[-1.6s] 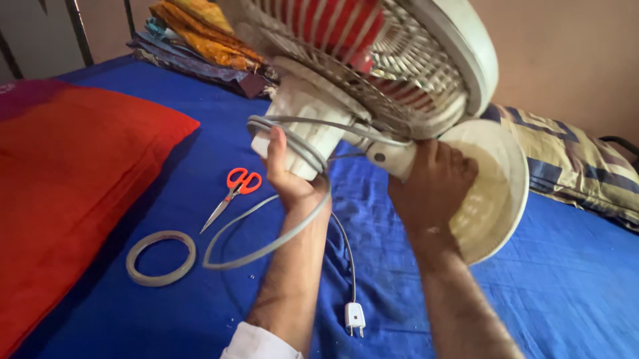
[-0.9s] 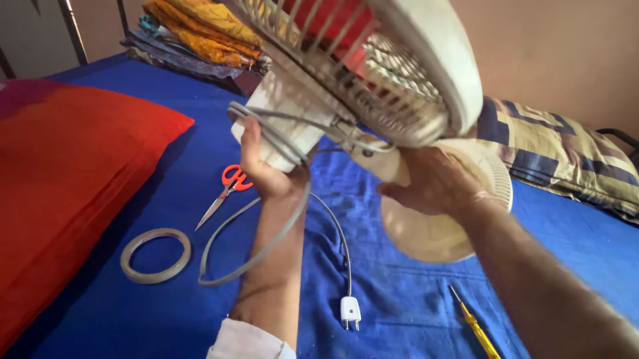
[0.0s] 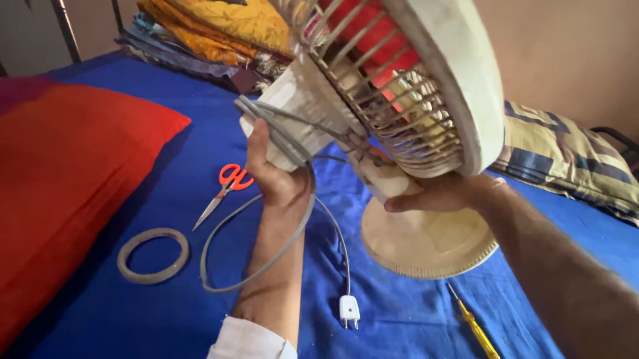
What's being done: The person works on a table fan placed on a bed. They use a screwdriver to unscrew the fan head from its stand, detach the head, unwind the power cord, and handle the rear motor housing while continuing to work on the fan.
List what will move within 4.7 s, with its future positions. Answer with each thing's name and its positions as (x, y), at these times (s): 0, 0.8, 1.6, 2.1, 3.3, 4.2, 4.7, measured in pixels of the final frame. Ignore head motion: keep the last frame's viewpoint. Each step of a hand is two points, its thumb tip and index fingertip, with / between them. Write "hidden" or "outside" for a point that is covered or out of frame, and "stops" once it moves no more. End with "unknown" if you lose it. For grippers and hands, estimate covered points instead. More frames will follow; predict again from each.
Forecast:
white fan head with red blades: (374, 85) (285, 57) (305, 115) (286, 110) (309, 119) (309, 114) (390, 160)
white fan stand with round base: (424, 219) (463, 243) (458, 261) (449, 268) (502, 242) (541, 275) (555, 283)
grey power cord with white plug: (288, 184) (244, 175) (269, 202) (262, 201) (274, 216) (273, 210) (296, 219)
left hand: (254, 126)/(269, 99) (174, 117)/(202, 81) (269, 141)/(220, 130) (248, 149)/(202, 145) (305, 183)/(252, 158) (274, 160)/(248, 151) (295, 157)/(312, 156)
right hand: (384, 211)/(368, 151) (448, 232)/(460, 206) (495, 247)/(456, 220) (470, 252)/(447, 223) (554, 233)/(523, 224) (531, 245)/(584, 242) (415, 258)/(433, 221)

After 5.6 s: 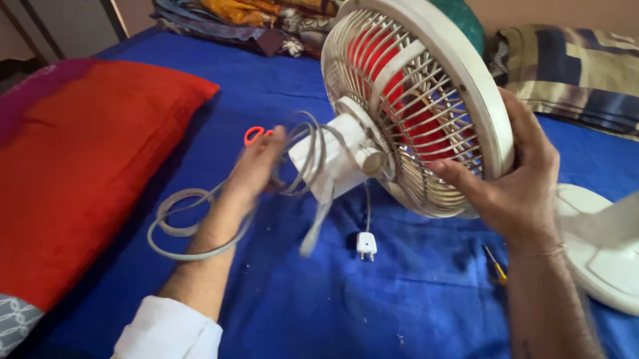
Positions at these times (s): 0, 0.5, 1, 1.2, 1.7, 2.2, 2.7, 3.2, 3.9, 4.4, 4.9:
white fan head with red blades: (409, 115) (434, 110) (452, 112) (449, 109) (437, 104) (435, 110) (463, 113) (457, 107) (424, 118) (403, 134) (402, 155)
grey power cord with white plug: (285, 179) (236, 207) (233, 209) (240, 202) (263, 202) (204, 132) (224, 159) (222, 157) (227, 160) (213, 161) (213, 161)
left hand: (271, 130)/(287, 143) (197, 250)/(200, 225) (110, 310)/(116, 293) (115, 230)/(132, 236) (269, 219)/(247, 195) (175, 115)/(158, 114) (247, 247)/(224, 244) (349, 256)/(348, 233) (233, 166)/(225, 152) (316, 226)/(302, 194) (326, 184)/(317, 170)
right hand: (429, 168)/(484, 93) (455, 135)/(507, 108) (473, 131)/(526, 110) (466, 138)/(523, 113) (445, 147)/(510, 113) (446, 152)/(514, 112) (489, 130)/(535, 96) (489, 124)/(530, 101) (457, 159)/(505, 108) (429, 206)/(490, 157) (400, 274)/(444, 237)

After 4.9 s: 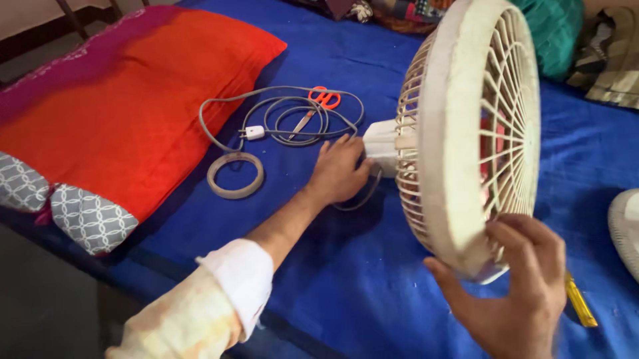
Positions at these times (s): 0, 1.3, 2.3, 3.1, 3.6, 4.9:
white fan head with red blades: (459, 140) (466, 142) (469, 140) (505, 132) (484, 152) (457, 237)
yellow screwdriver: (577, 299) (577, 299) (569, 222) hidden hidden outside
left hand: (371, 161)/(364, 146) (398, 148)/(370, 92) (457, 224)/(433, 101) (323, 115)/(317, 87) (368, 113)/(365, 80) (376, 205)/(369, 176)
right hand: (435, 255)/(489, 225) (561, 306)/(593, 295) (496, 287)/(570, 241) (552, 219)/(634, 174) outside/(607, 185) outside

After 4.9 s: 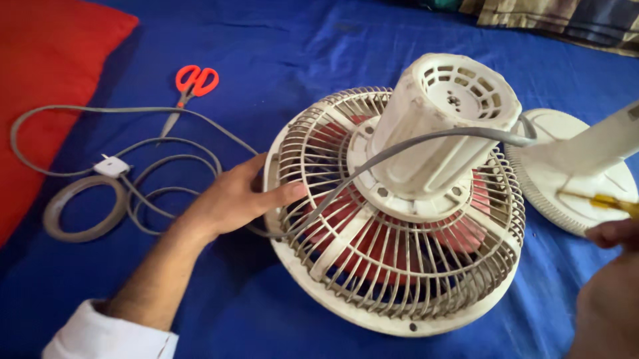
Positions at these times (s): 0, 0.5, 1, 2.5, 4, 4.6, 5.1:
white fan head with red blades: (401, 194) (403, 206) (403, 206) (401, 192) (397, 154) stops
grey power cord with white plug: (165, 165) (203, 178) (199, 152) (165, 143) stops
yellow screwdriver: (604, 201) (583, 249) (554, 236) (600, 208) (413, 207) (396, 226) (377, 227)
left hand: (302, 190)/(292, 154) (227, 247)/(229, 235) (236, 165)/(229, 176) (291, 160)/(261, 166) (299, 156)/(300, 140) (313, 189)/(321, 183) (354, 252)/(360, 217)
right hand: (615, 220)/(600, 210) (608, 263)/(585, 251) (609, 263)/(576, 251) (636, 172)/(598, 188) (420, 217)/(403, 194) (407, 229)/(390, 201) (376, 238)/(363, 205)

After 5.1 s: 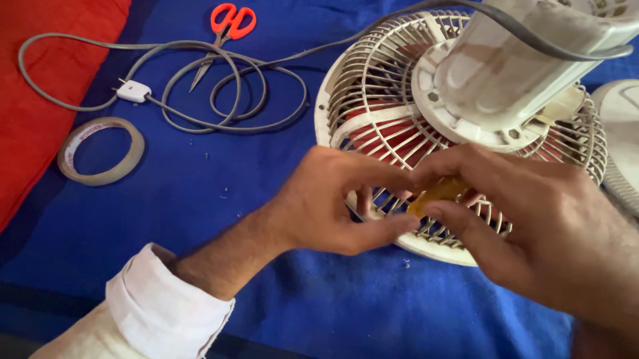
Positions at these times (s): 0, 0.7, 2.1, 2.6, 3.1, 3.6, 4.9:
yellow screwdriver: (434, 196) (437, 203) (432, 206) (436, 210) (434, 202) (433, 206) (419, 215)
left hand: (405, 221)/(414, 184) (421, 233)/(431, 200) (425, 236)/(439, 206) (421, 238)/(437, 207) (422, 233)/(433, 204) (369, 157)/(375, 126) (330, 115)/(327, 106)
right hand: (433, 208)/(422, 170) (444, 197)/(459, 174) (445, 204)/(455, 168) (452, 212)/(449, 182) (444, 196)/(462, 173) (451, 209)/(452, 172) (432, 218)/(426, 194)

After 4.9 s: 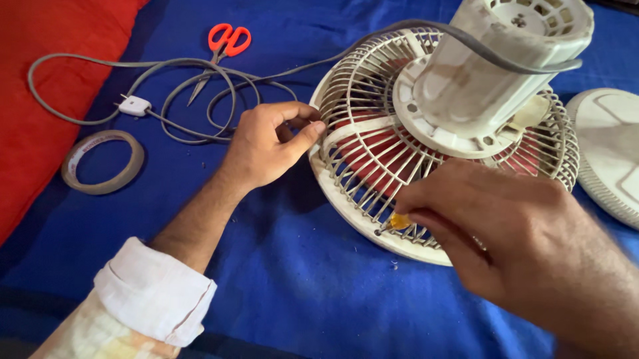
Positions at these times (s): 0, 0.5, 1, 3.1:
white fan head with red blades: (449, 125) (449, 125) (448, 125) (440, 134)
yellow screwdriver: (401, 219) (409, 208) (409, 218) hidden
left hand: (321, 127)/(319, 118) (324, 128)/(323, 119) (326, 125)/(326, 117) outside
right hand: (414, 222)/(408, 200) (414, 184)/(417, 172) (424, 215)/(400, 177) unknown

